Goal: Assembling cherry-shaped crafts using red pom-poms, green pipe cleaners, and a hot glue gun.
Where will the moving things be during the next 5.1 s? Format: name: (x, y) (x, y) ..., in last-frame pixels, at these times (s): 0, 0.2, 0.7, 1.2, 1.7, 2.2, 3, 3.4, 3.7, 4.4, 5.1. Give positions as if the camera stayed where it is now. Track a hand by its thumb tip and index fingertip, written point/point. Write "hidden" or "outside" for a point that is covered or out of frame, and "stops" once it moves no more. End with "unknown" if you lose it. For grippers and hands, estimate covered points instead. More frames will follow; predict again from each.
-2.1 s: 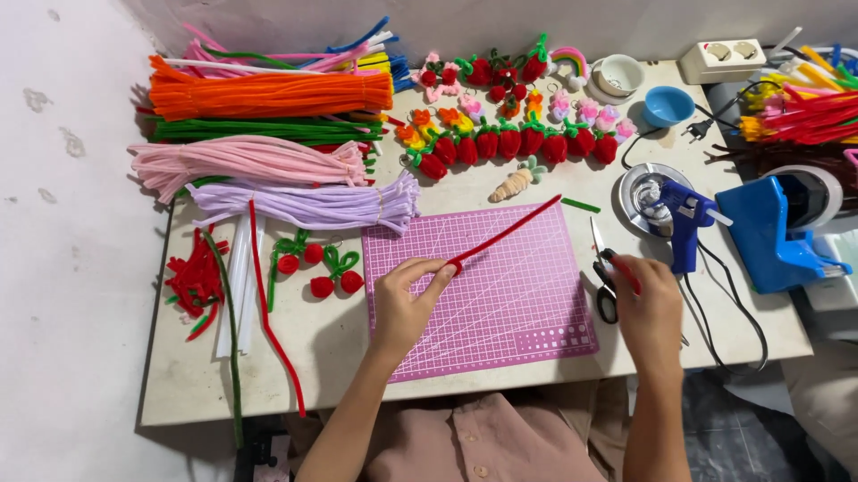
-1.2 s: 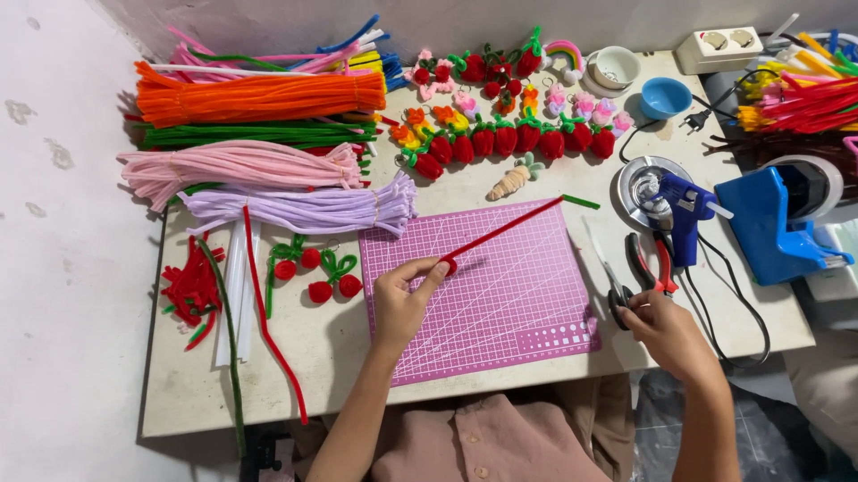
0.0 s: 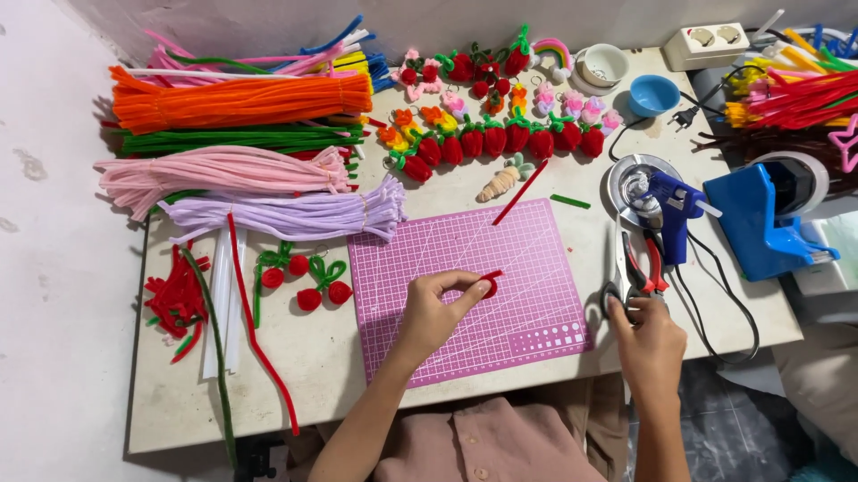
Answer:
coiled red pipe cleaner: (488, 285) (494, 291) (499, 297) (517, 295) (493, 279) (495, 282) (509, 333) (508, 332) (509, 334) (512, 333) (494, 324)
blue hot glue gun: (674, 208) (674, 208) (674, 208) (674, 208) (677, 205) (716, 214) (616, 351) (612, 351) (614, 350) (612, 347) (724, 261)
left hand: (487, 289)/(487, 280) (491, 294)/(491, 285) (500, 304)/(499, 292) (511, 298)/(514, 295) (491, 284)/(489, 273) (491, 290)/(491, 276) (503, 328)/(510, 325) (503, 327)/(509, 325) (503, 329)/(510, 325) (508, 329)/(515, 324) (494, 320)/(496, 315)
right hand: (610, 300)/(628, 304) (604, 288)/(610, 278) (514, 302)/(508, 285) (529, 296)/(531, 289) (654, 226)/(679, 211) (676, 248)/(675, 210) (621, 381)/(574, 327) (615, 381)/(574, 356) (617, 379)/(580, 373) (606, 376)/(585, 383) (699, 284)/(707, 308)

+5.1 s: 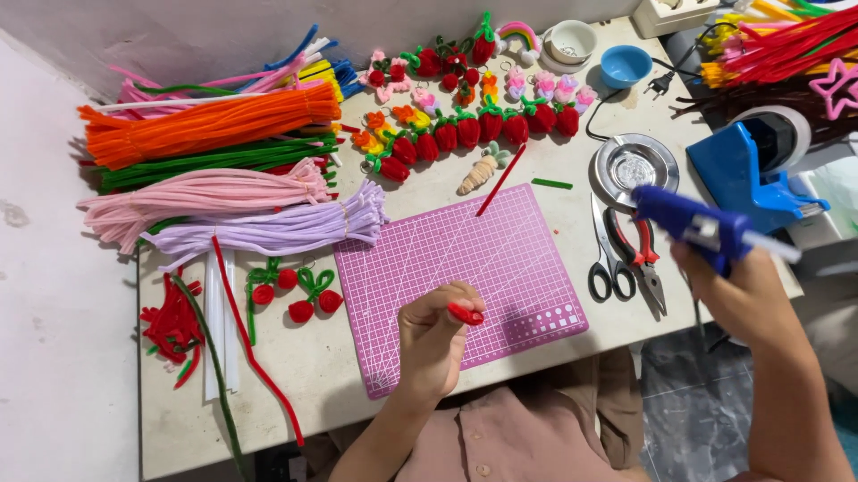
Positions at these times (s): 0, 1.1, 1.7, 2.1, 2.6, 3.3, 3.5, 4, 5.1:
coiled red pipe cleaner: (465, 315) (482, 319) (484, 314) (488, 317) (489, 319) (484, 321) (485, 322) (483, 326) (465, 314)
blue hot glue gun: (697, 225) (664, 177) stops
left hand: (464, 311)/(466, 305) (479, 317)/(484, 313) (480, 315)/(479, 311) (476, 323)/(471, 313) (474, 332)/(471, 320) (473, 334)/(466, 320) (474, 330)/(465, 320) (471, 333)/(466, 321) (457, 311)/(452, 310)
right hand: (677, 251)/(689, 274) (537, 344)/(529, 318) (493, 320)/(498, 311) (502, 318)/(506, 309) (499, 320)/(502, 314) (494, 317)/(496, 315) (494, 319)/(500, 311) (494, 323)/(493, 310) (474, 308)/(474, 303)

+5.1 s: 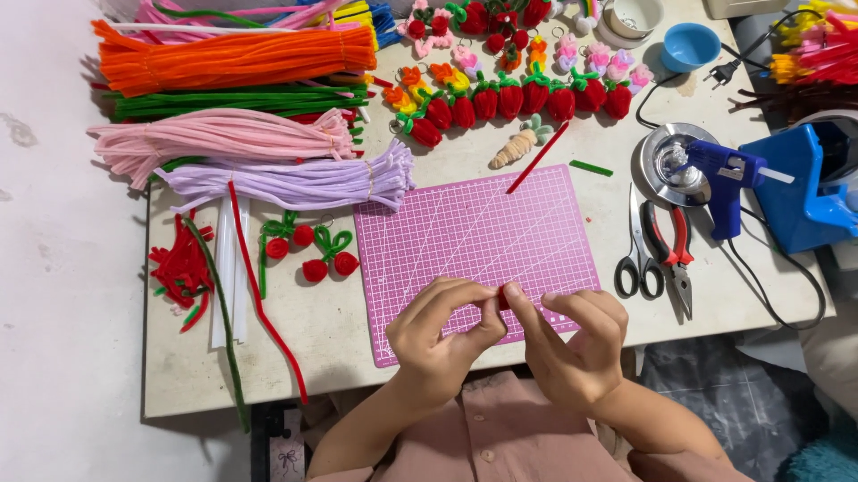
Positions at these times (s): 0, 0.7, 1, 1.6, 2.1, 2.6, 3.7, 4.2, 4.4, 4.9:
coiled red pipe cleaner: (504, 297) (510, 304) (513, 307) (511, 311) (515, 314) (510, 308) (509, 293) (505, 293) (503, 298) (498, 287)
right hand: (512, 291)/(517, 287) (559, 299)/(547, 280) (550, 309)/(528, 287) (561, 312)/(529, 296) (546, 301)/(514, 296) (569, 313)/(526, 294) (591, 306)/(565, 294) (568, 295)/(570, 295) (579, 273)/(564, 284) (649, 290)/(638, 286)

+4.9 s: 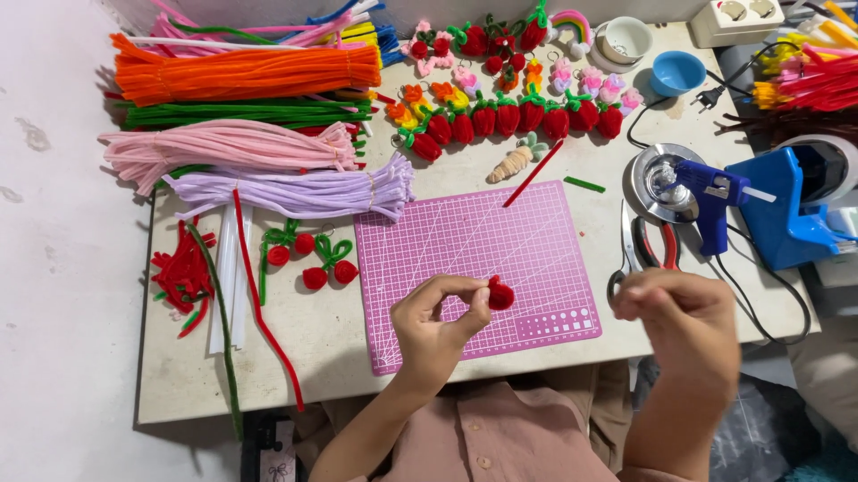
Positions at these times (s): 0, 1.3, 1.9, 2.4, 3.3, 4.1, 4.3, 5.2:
left hand: (486, 293)/(484, 287) (497, 304)/(495, 296) (501, 304)/(495, 281) (504, 311)/(493, 279) (494, 298)/(494, 289) (492, 293)/(492, 280) (493, 294)/(493, 280) (496, 312)/(496, 297)
right hand: (643, 299)/(632, 295) (514, 310)/(513, 319) (520, 300)/(517, 315) (515, 303)/(514, 315) (519, 307)/(521, 316) (534, 294)/(509, 296) (537, 296)/(509, 294) (519, 304)/(519, 298)

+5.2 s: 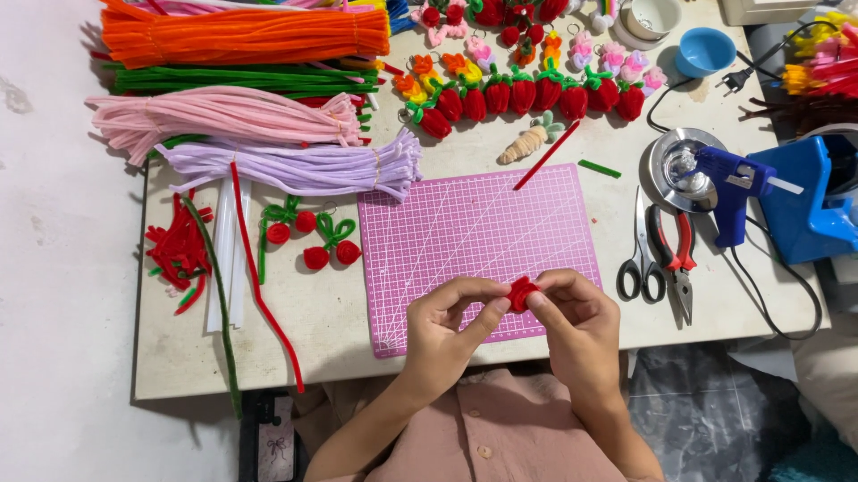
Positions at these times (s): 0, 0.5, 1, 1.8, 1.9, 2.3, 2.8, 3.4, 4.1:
coiled red pipe cleaner: (521, 295) (503, 281) (460, 267) (459, 254) (460, 256) (457, 254) (454, 255) (451, 256) (454, 248)
black power plug: (735, 79) (735, 79) (735, 79) outside outside outside outside outside outside
left hand: (508, 306)/(508, 290) (494, 292)/(490, 271) (454, 280)/(451, 263) (453, 266)/(450, 254) (455, 269)/(452, 256) (450, 269)/(448, 257) (449, 269)/(446, 256) stops
right hand: (530, 297)/(530, 290) (525, 297)/(530, 252) (815, 58)/(821, 65) outside outside outside outside outside outside

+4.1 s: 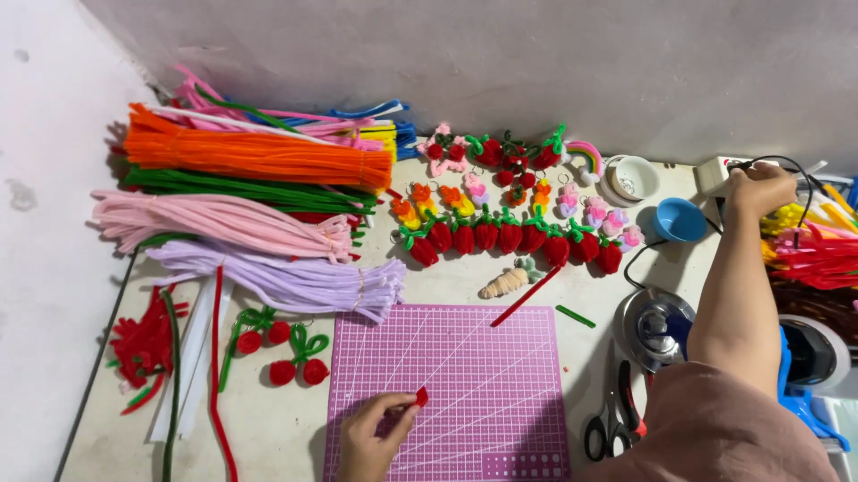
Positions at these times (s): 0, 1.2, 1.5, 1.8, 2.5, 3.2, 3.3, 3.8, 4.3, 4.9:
coiled red pipe cleaner: (421, 396) (360, 395) stops
short red pipe cleaner: (527, 296) (505, 429) (490, 442) (436, 479) (452, 470) (447, 451) (445, 439) (443, 446) (437, 435) (437, 456)
black power plug: (737, 170) (735, 219) stops
left hand: (414, 415)/(412, 400) (419, 460)/(427, 456) (427, 451)/(419, 454) outside outside outside (439, 476)/(438, 469) (438, 476)/(441, 477) (431, 450)/(429, 450) (442, 475)/(439, 479)
right hand: (737, 166)/(753, 162) (444, 459)/(442, 463) (444, 461)/(436, 465) (436, 441)/(438, 441) (440, 468)/(449, 443) (437, 464)/(444, 436) (443, 457)/(446, 430) (436, 455)/(442, 429) (431, 465)/(429, 453) outside/(435, 464)

